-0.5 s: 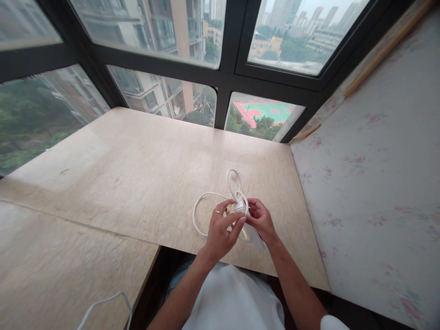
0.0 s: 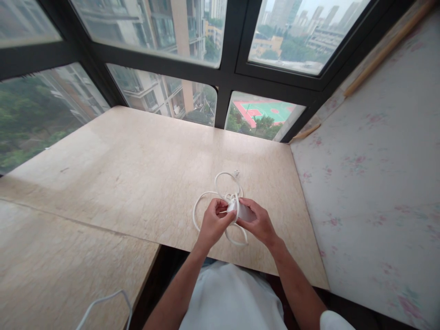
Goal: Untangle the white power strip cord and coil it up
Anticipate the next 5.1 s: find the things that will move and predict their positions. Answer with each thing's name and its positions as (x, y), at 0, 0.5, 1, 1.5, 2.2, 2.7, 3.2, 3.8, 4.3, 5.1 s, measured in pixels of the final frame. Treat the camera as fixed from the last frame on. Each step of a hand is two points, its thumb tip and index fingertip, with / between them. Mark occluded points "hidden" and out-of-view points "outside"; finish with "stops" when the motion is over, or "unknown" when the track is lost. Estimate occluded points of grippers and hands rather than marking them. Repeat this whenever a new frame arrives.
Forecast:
white power strip with cord: (237, 210) (232, 207) (220, 201) (206, 195) (212, 194) (212, 194) (211, 194) stops
left hand: (235, 211)/(227, 206) (234, 209)/(225, 202) (200, 189)/(191, 186) (185, 175)/(185, 171) (189, 179)/(196, 175) (193, 181)/(198, 180) (205, 187)/(207, 184) (234, 218)/(228, 217) (230, 223)/(231, 217) (215, 207)/(215, 198)
right hand: (235, 219)/(238, 201) (237, 205)/(238, 203) (241, 206)/(242, 208) (254, 207)/(254, 208) (248, 220)/(246, 221) (243, 222)/(242, 222) unknown

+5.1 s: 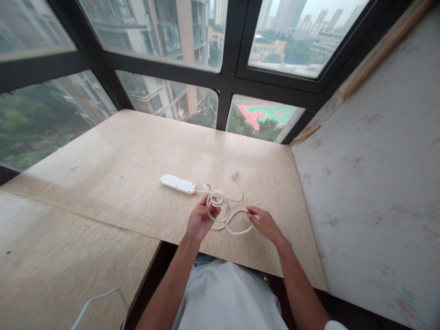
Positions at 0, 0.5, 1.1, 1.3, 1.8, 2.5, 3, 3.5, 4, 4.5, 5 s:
white power strip with cord: (212, 195) (207, 194) (208, 195) (213, 194) (214, 189) (218, 190) (224, 187) (223, 193) (223, 197) (218, 203) (218, 201)
left hand: (213, 204)/(213, 196) (202, 200)/(203, 194) (204, 198)/(205, 192) (210, 197)/(210, 193) (211, 189)/(210, 186) (218, 189)/(217, 185) (226, 206)/(217, 189) (226, 202)/(228, 202) (225, 205)/(226, 203) (225, 209)/(231, 208) (216, 207)/(217, 205)
right hand: (248, 214)/(245, 209) (246, 203)/(241, 200) (255, 237)/(242, 228) (254, 251)/(244, 243) (245, 220)/(238, 212) (229, 204)/(226, 202) (235, 196)/(233, 196) (230, 204)/(229, 199) (233, 198)/(230, 196) (233, 208)/(234, 214) (229, 188)/(231, 189)

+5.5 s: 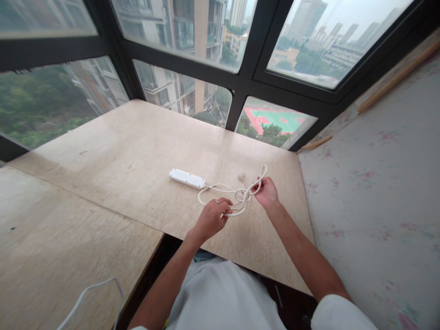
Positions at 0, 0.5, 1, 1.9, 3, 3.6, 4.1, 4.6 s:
white power strip with cord: (227, 192) (224, 197) (221, 196) (225, 205) (230, 210) (227, 207) (229, 206) (232, 206)
left hand: (230, 212)/(228, 214) (229, 214)/(229, 219) (218, 218)/(222, 219) (208, 209)/(203, 207) (209, 202)/(208, 202) (212, 204)/(211, 207) (212, 202)/(210, 203) (208, 199)/(206, 201)
right hand: (259, 178)/(261, 180) (271, 195)/(272, 187) (234, 229)/(232, 228) (263, 201)/(264, 199) (299, 240)/(294, 210) (226, 224)/(233, 227) (253, 234)/(250, 234) (360, 220)/(353, 217)

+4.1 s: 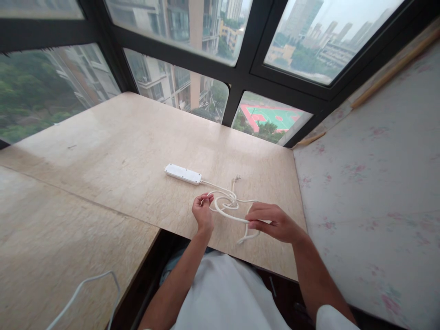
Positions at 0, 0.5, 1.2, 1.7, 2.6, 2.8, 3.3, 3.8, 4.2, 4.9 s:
white power strip with cord: (225, 200) (229, 200) (230, 200) (230, 201) (226, 205) (226, 205) (224, 208) (227, 204) (230, 207) (234, 190)
left hand: (209, 196)/(206, 198) (204, 194)/(203, 196) (207, 193)/(205, 196) (207, 194)/(205, 197) (196, 192)/(192, 192) (196, 192)/(194, 191) (217, 211)/(210, 199) (233, 206)/(222, 202) (236, 206)/(234, 210) (214, 181)/(214, 182)
right hand: (250, 226)/(246, 226) (352, 209)/(345, 208) (283, 208)/(288, 202) (239, 206)/(238, 210) (286, 188)/(286, 191) (281, 193)/(280, 195) (255, 205)/(252, 198) (234, 214)/(230, 216) (250, 210)/(246, 211) (270, 193)/(267, 193)

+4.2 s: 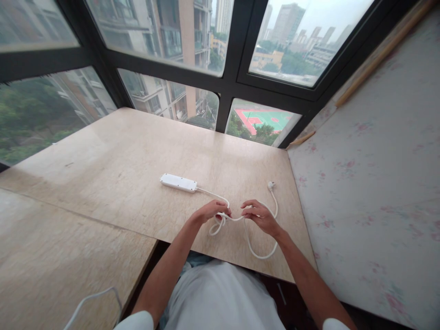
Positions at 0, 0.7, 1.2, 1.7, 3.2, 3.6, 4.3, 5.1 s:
white power strip with cord: (225, 213) (228, 195) (226, 189) (218, 193) (209, 192) stops
left hand: (231, 212)/(230, 216) (208, 188)/(208, 189) (185, 185)/(183, 186) (156, 192)/(153, 189) (187, 211)/(174, 201) (199, 219)/(189, 207) (200, 218)/(191, 207) (203, 221)/(201, 210)
right hand: (246, 214)/(241, 215) (264, 196)/(262, 196) (274, 191)/(273, 190) (293, 196)/(293, 196) (253, 226)/(251, 213) (263, 222)/(262, 213) stops

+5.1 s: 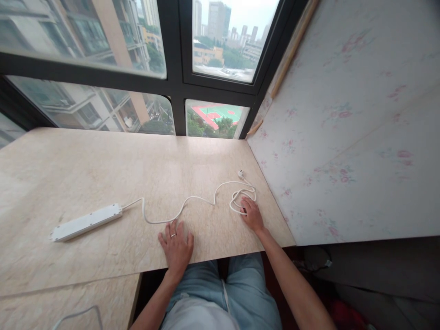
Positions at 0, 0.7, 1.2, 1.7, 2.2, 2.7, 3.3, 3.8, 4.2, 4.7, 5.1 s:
white power strip with cord: (186, 201) (186, 201) (186, 201) (186, 201) (186, 201) (186, 201) (187, 198) (188, 197) (188, 198) (196, 199) (206, 207)
left hand: (187, 232)/(182, 222) (189, 230)/(182, 221) (189, 229)/(182, 220) (189, 229)/(182, 220) (188, 229)/(182, 220) (187, 230)/(181, 221) (186, 233)/(182, 224) (186, 232)/(182, 224) (187, 233)/(182, 224) (186, 232)/(182, 223) (203, 232)/(202, 223)
right hand: (243, 209)/(240, 202) (243, 208)/(241, 203) (244, 209)/(242, 205) (247, 214)/(242, 209) (248, 217)/(246, 208) (257, 214)/(255, 209) (254, 208)/(256, 202) (255, 205)/(256, 200) (262, 197)/(263, 197) (295, 194)/(295, 186) (319, 204)/(316, 196)

